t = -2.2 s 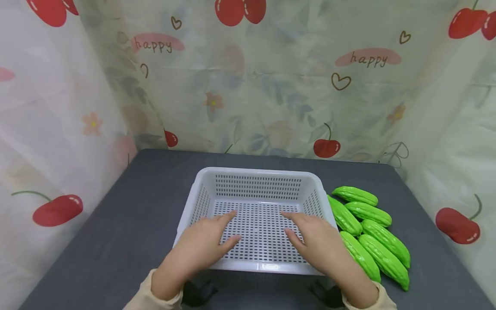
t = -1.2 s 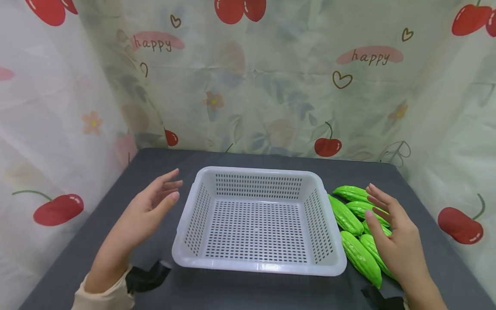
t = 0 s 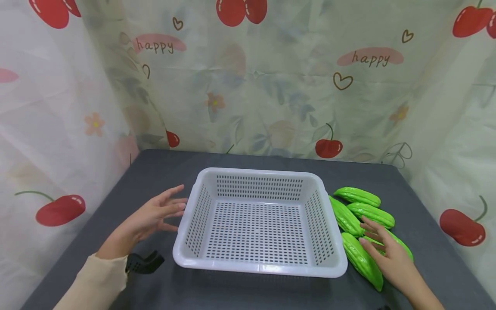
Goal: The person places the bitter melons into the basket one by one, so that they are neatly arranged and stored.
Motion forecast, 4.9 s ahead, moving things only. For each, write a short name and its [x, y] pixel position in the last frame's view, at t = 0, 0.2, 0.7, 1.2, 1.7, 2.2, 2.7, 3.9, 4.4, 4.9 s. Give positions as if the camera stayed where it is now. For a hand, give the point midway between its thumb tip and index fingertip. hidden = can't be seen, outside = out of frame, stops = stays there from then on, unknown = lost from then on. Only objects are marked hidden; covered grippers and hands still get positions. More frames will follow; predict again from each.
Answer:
green bitter melon: [362, 260] [362, 260] [362, 260] [362, 260] [361, 268] [361, 276] [361, 276] [364, 272] [375, 252] [363, 210]
right hand: [355, 224] [353, 228] [351, 235] [350, 238] [347, 242] [344, 248] [344, 249] [351, 246] [365, 228] [358, 191]

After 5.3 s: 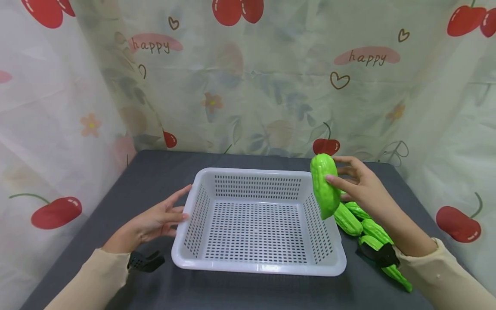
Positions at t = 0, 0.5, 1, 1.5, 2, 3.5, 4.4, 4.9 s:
green bitter melon: [325, 184] [276, 188] [247, 197] [228, 214] [222, 215] [217, 214] stops
right hand: [325, 167] [277, 169] [249, 179] [231, 196] [225, 197] [221, 196] stops

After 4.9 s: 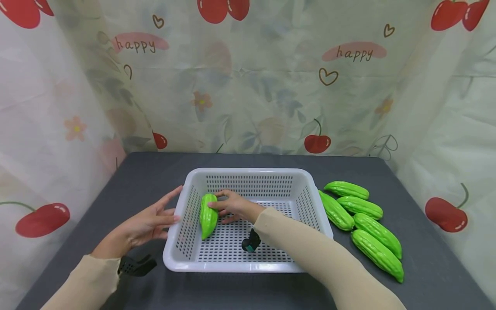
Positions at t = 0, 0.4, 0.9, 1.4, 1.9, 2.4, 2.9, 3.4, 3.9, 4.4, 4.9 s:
right hand: [213, 198] [213, 198] [213, 198] [218, 195] [229, 186] [256, 176] [304, 171] [344, 188] [356, 215] [367, 230] [368, 234]

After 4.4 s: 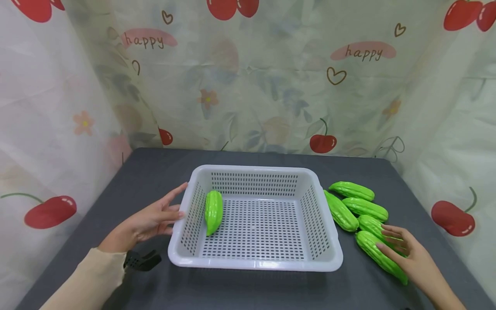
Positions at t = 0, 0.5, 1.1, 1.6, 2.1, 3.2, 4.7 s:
green bitter melon: [381, 256] [381, 256] [372, 260] [370, 260] [372, 256] [346, 200] [259, 183]
right hand: [372, 232] [372, 236] [368, 240] [364, 241] [366, 236] [344, 185] [262, 171]

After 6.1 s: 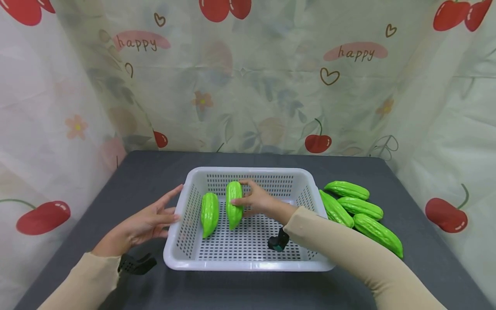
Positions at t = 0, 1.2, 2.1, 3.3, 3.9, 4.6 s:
green bitter melon: [234, 204] [232, 212] [230, 213] stops
right hand: [236, 190] [233, 198] stops

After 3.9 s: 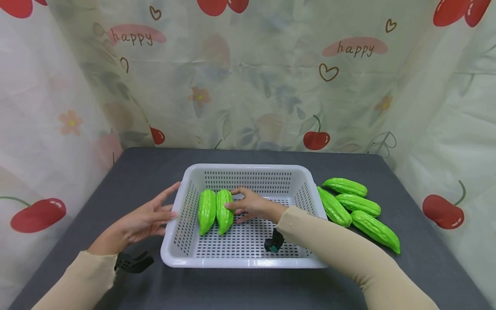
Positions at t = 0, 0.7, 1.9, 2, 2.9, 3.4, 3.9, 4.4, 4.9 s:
right hand: [228, 197] [229, 197] [231, 196] [233, 195] [279, 163] [324, 159] [350, 172] [368, 191] [371, 200]

